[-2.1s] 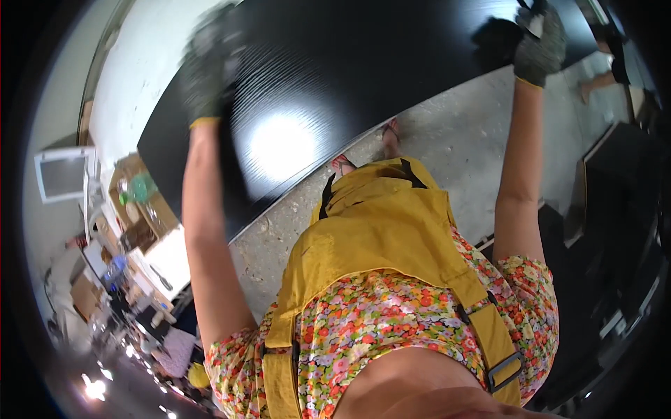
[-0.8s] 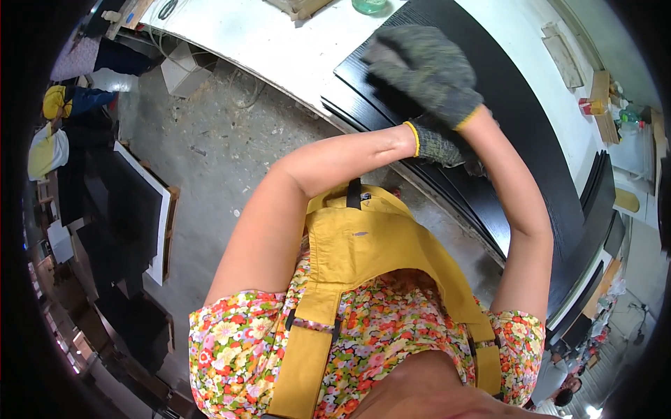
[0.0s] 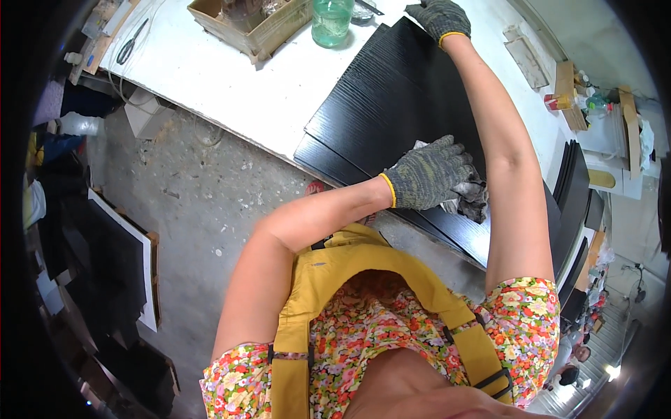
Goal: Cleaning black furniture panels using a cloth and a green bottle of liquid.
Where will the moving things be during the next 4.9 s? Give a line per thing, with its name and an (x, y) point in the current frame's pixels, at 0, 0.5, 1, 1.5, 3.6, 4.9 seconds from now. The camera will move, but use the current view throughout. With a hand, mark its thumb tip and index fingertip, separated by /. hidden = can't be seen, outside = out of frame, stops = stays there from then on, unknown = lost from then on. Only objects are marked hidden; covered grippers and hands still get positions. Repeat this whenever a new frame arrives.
crumpled grey-white cloth: (464, 192) (459, 190) (451, 188) (509, 190) (489, 96) (416, 97)
small folded sanding pad: (415, 10) (505, 110) (543, 188) (542, 187) (517, 292) (444, 250)
black wood-grain panel: (440, 131) (471, 170) (483, 192) (481, 198) (450, 165) (431, 182)
left hand: (454, 194)/(470, 169) (446, 188)/(470, 168) (437, 184)/(459, 165) (502, 187)/(520, 173) (487, 102)/(485, 69) (430, 87)/(444, 68)
right hand: (411, 9)/(424, 14) (443, 49)/(448, 52) (546, 186)/(546, 191) (544, 186)/(543, 188) (516, 292)/(519, 291) (436, 261)/(451, 244)

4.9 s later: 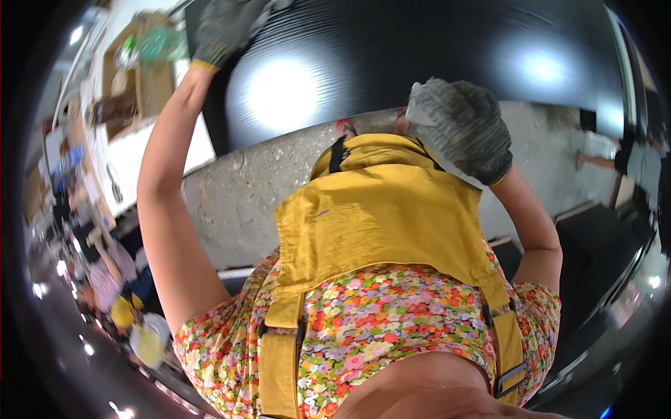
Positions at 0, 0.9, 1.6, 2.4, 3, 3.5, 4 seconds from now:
crumpled grey-white cloth: (264, 10) outside (478, 141) (563, 144) (298, 139) (219, 116) outside
small folded sanding pad: (425, 110) (485, 95) (570, 162) (573, 194) (583, 82) (569, 69) (565, 77)
black wood-grain panel: (388, 47) (411, 47) (504, 30) (504, 30) (433, 40) (382, 36) (394, 31)
left hand: outside outside (455, 134)/(490, 145) (554, 141)/(571, 154) (287, 156)/(299, 147) (212, 125)/(187, 115) outside
right hand: (429, 128)/(423, 98) (489, 117)/(488, 93) (561, 168)/(574, 167) (574, 194)/(581, 194) (588, 75)/(595, 70) (575, 72)/(577, 59) (574, 75)/(575, 63)

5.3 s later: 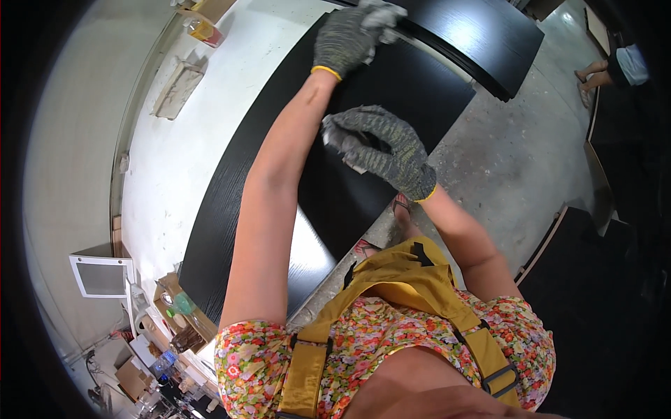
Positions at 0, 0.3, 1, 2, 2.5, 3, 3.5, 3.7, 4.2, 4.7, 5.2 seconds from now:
crumpled grey-white cloth: (381, 21) (478, 130) (182, 229) (202, 304) (273, 344) (216, 291) (231, 210) (257, 141) (207, 278) (209, 271) (210, 281)
small folded sanding pad: (341, 141) (394, 192) (412, 118) (323, 116) (329, 123) (322, 143) (317, 139) (318, 144) (294, 153) (215, 224) (213, 230)
black wood-grain panel: (309, 173) (300, 156) (242, 258) (232, 296) (243, 292) (236, 293) (260, 271) (272, 259) (241, 287) (280, 253) (274, 260)
left hand: (385, 31)/(376, 11) (459, 147)/(480, 119) (191, 236)/(176, 225) (186, 293)/(181, 283) (285, 357)/(273, 357) (207, 294)/(204, 282) (223, 203)/(202, 195) (265, 143)/(247, 132) (209, 282)/(196, 277) (210, 277)/(196, 276) (206, 289)/(192, 281)
right hand: (350, 150)/(341, 119) (396, 200)/(381, 162) (432, 118)/(405, 90) (329, 108)/(312, 97) (332, 116)/(319, 101) (321, 138)/(306, 123) (317, 134)/(307, 118) (318, 138)/(302, 125) (288, 150)/(280, 133) (218, 225)/(214, 210) (217, 239)/(213, 224)

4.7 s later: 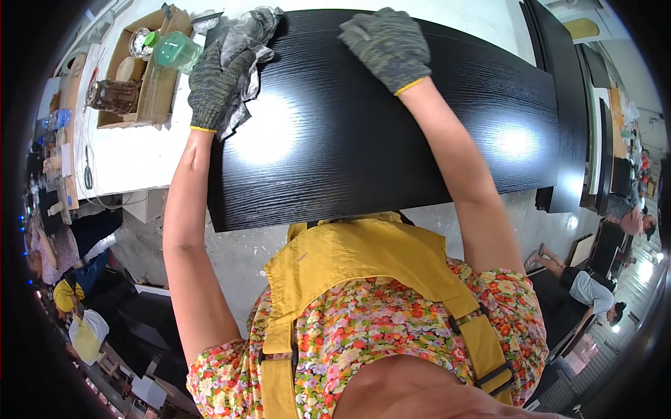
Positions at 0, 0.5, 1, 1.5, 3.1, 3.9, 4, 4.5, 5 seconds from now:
crumpled grey-white cloth: (247, 52) (230, 62) (224, 54) (224, 50) (160, 66) (233, 46) (304, 32) (529, 65) (515, 73)
small folded sanding pad: (351, 31) (346, 33) (435, 36) (324, 35) (212, 47) (561, 111) (562, 109) (553, 98) (561, 111)
black wood-grain panel: (383, 126) (376, 121) (380, 123) (403, 127) (385, 118) (418, 111) (433, 114) (433, 123) (394, 128)
left hand: (247, 57)/(223, 42) (213, 65)/(215, 41) (212, 71)/(215, 46) (220, 58)/(225, 41) (173, 73)/(169, 60) (232, 54)/(217, 38) (307, 39)/(288, 16) (530, 74)/(532, 57) (511, 81)/(508, 59)
right hand: (359, 37)/(368, 25) (341, 42)/(350, 29) (431, 40)/(443, 35) (332, 31)/(338, 36) (220, 58)/(224, 46) (566, 99)/(566, 103) (571, 104)/(570, 108) (564, 97)/(564, 98) (565, 106)/(570, 103)

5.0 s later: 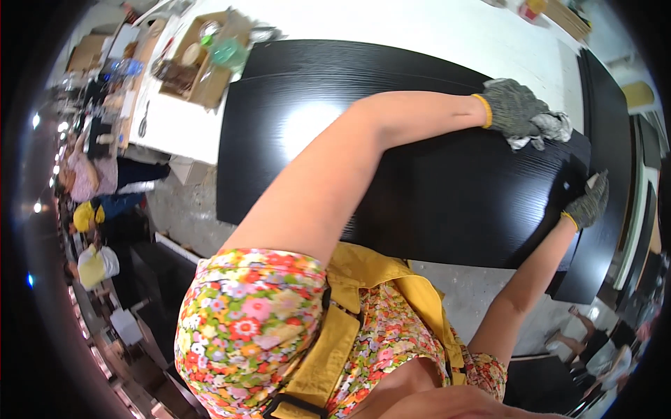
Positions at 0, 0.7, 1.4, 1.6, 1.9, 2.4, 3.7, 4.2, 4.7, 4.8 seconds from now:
crumpled grey-white cloth: (543, 128) (190, 111) (431, 76) (534, 101) (571, 119) (330, 63) (308, 132) (412, 214) (205, 180) (200, 181)
small folded sanding pad: (593, 181) (594, 178) (586, 166) (589, 166) (581, 159) (588, 159) (591, 162) (592, 165) (595, 160) (598, 163)
black wood-grain panel: (409, 168) (405, 157) (417, 173) (411, 172) (409, 156) (387, 155) (392, 169) (369, 163) (339, 159) (336, 158)
left hand: (536, 137)/(539, 112) (200, 110)/(195, 94) (443, 107)/(442, 67) (543, 130)/(547, 99) (578, 133)/(576, 117) (338, 90)/(337, 64) (296, 158)/(312, 137) (419, 281)/(444, 263) (213, 193)/(201, 176) (213, 191)/(200, 173)
right hand: (598, 176)/(605, 172) (602, 170)/(603, 173) (595, 160)/(599, 158) (598, 156)/(602, 157) (590, 148)/(595, 144) (599, 153)/(601, 152) (604, 159)/(605, 154) (589, 158)/(603, 149) (600, 162)/(607, 145) (603, 163)/(610, 147)

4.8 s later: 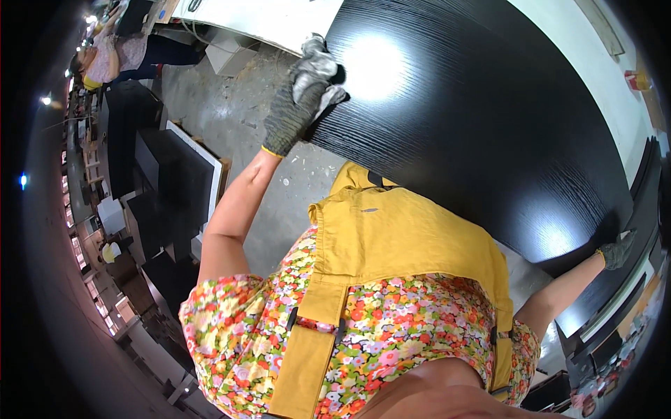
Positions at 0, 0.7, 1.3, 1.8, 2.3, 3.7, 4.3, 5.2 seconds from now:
crumpled grey-white cloth: (318, 73) (344, 47) outside (343, 112) outside (432, 19) (566, 103) (531, 245)
small folded sanding pad: (623, 236) (592, 159) (550, 96) (550, 97) (549, 99) (566, 131) (583, 276) (565, 308)
black wood-grain panel: (472, 120) (471, 115) (482, 117) (481, 118) (479, 107) (495, 124) (557, 207) (557, 186)
left hand: (328, 91)/(325, 65) (351, 71)/(341, 42) (404, 2)/outside (339, 143)/(329, 114) outside (448, 49)/(449, 35) (565, 126)/(569, 94) (513, 254)/(533, 257)
right hand: (626, 239)/(635, 232) (600, 154)/(603, 141) (553, 89)/(558, 76) (558, 86)/(555, 68) (554, 89)/(554, 75) (574, 130)/(571, 106) (586, 275)/(593, 277) (559, 325)/(572, 319)

